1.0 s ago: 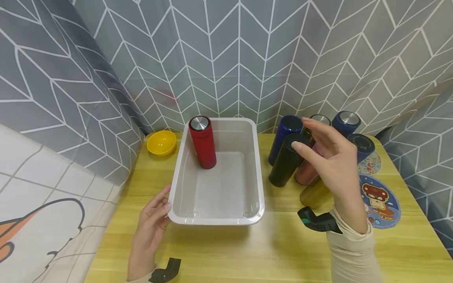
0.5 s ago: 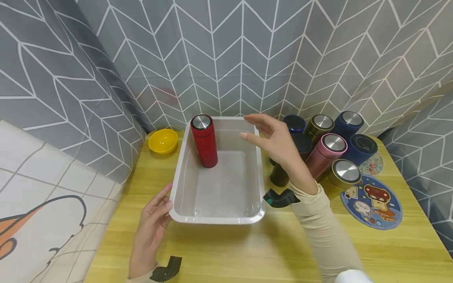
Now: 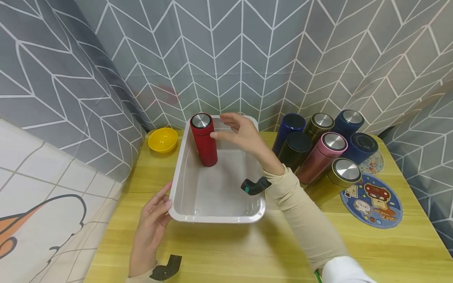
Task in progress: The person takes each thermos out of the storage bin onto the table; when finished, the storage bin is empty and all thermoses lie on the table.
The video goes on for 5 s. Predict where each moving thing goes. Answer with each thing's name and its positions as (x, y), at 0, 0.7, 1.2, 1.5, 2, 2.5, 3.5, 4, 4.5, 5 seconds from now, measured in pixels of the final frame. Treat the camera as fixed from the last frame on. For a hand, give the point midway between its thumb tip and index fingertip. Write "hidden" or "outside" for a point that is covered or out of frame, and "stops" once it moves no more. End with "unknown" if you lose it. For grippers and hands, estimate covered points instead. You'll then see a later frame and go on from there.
red thermos: (205, 141) (205, 140) (205, 140) (205, 141) (206, 142) (210, 142) (223, 128) (252, 128) (295, 152) (299, 173)
right hand: (215, 125) (203, 122) (198, 123) (197, 124) (198, 125) (202, 126) (215, 113) (252, 109) (303, 128) (301, 157)

